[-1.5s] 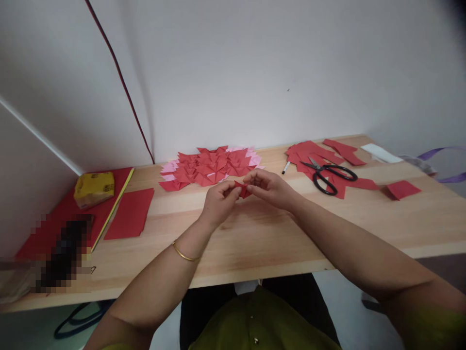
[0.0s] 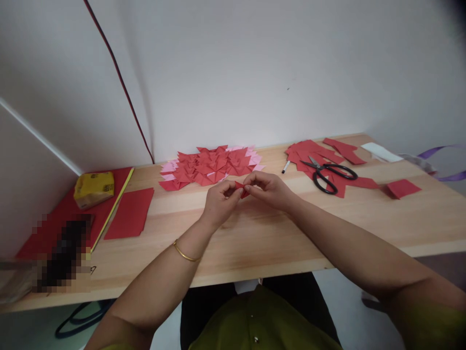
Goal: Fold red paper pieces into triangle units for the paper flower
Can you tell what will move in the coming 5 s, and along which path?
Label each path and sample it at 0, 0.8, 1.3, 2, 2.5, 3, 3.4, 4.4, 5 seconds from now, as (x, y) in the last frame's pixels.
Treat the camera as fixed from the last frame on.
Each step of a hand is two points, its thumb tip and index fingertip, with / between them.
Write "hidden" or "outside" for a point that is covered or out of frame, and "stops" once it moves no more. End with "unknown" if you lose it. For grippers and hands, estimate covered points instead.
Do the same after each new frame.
left hand: (243, 190)/(244, 193) (242, 190)/(243, 193) (243, 189)/(247, 186) (240, 188)/(244, 187) (243, 191)/(244, 195) (237, 190)/(240, 190) (240, 192)/(244, 185) (236, 187)/(238, 184) (242, 191)/(241, 188)

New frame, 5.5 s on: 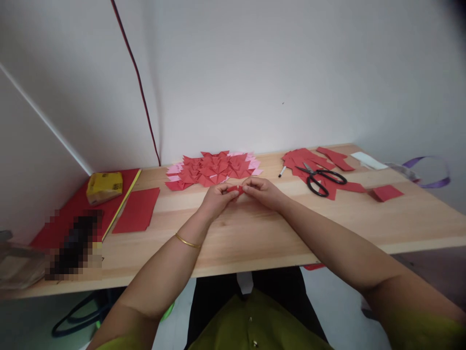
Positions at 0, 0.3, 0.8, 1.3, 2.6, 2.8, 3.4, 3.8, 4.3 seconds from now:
right hand: (244, 187)/(243, 191) (241, 191)/(242, 191) (240, 191)/(240, 192) (240, 188)/(242, 188) (240, 184)/(242, 187) (244, 177)/(239, 181) (240, 187)/(241, 186) stops

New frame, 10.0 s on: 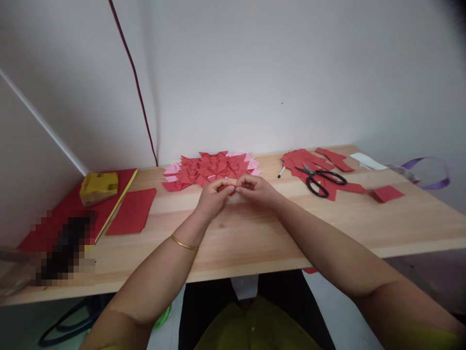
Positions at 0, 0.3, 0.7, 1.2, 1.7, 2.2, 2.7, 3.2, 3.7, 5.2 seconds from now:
left hand: (237, 188)/(236, 189) (234, 186)/(233, 188) (234, 186)/(231, 182) (234, 186)/(230, 184) (234, 188)/(232, 186) (235, 186)/(230, 184) (235, 186)/(231, 184) (229, 183)/(224, 180) (234, 187)/(230, 187) (235, 188)/(232, 186)
right hand: (236, 190)/(239, 189) (239, 185)/(238, 189) (239, 185)/(239, 183) (245, 178)/(242, 175) (245, 178)/(244, 175) (250, 170)/(251, 166) (236, 187)/(237, 187) (235, 189)/(239, 191) (236, 188)/(234, 184) (239, 186)/(239, 184)

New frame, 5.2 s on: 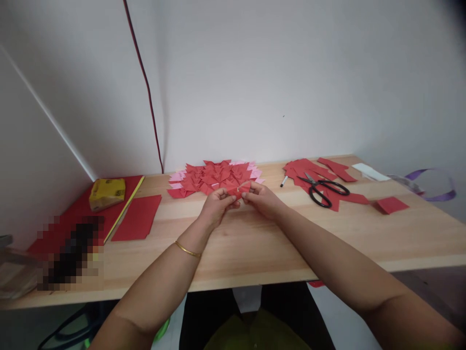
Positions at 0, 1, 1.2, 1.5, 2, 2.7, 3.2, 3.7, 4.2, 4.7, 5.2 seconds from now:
right hand: (243, 195)/(242, 192) (244, 195)/(244, 189) (243, 195)/(244, 190) (243, 194)/(244, 190) (241, 195)/(243, 191) (240, 193)/(240, 192) (241, 194)/(243, 195) (241, 191)/(247, 183) (244, 190)/(243, 182) (241, 194)/(239, 189) (239, 193)/(240, 188)

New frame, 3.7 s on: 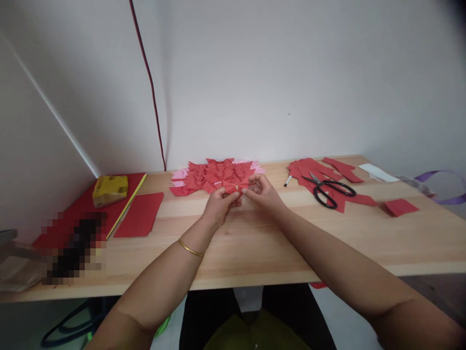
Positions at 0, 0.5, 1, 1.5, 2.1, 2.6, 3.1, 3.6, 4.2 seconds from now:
left hand: (241, 194)/(238, 191) (242, 195)/(241, 192) (241, 194)/(240, 190) (241, 193)/(239, 190) (242, 194)/(240, 190) (240, 194)/(238, 189) (240, 194)/(234, 183) (241, 194)/(233, 186) (240, 194)/(233, 180)
right hand: (244, 190)/(250, 182) (247, 189)/(246, 181) (243, 194)/(242, 188) (242, 192)/(243, 187) (241, 193)/(241, 189) (245, 190)/(245, 185) (242, 195)/(241, 189) (241, 195)/(242, 194) (242, 193)/(247, 195)

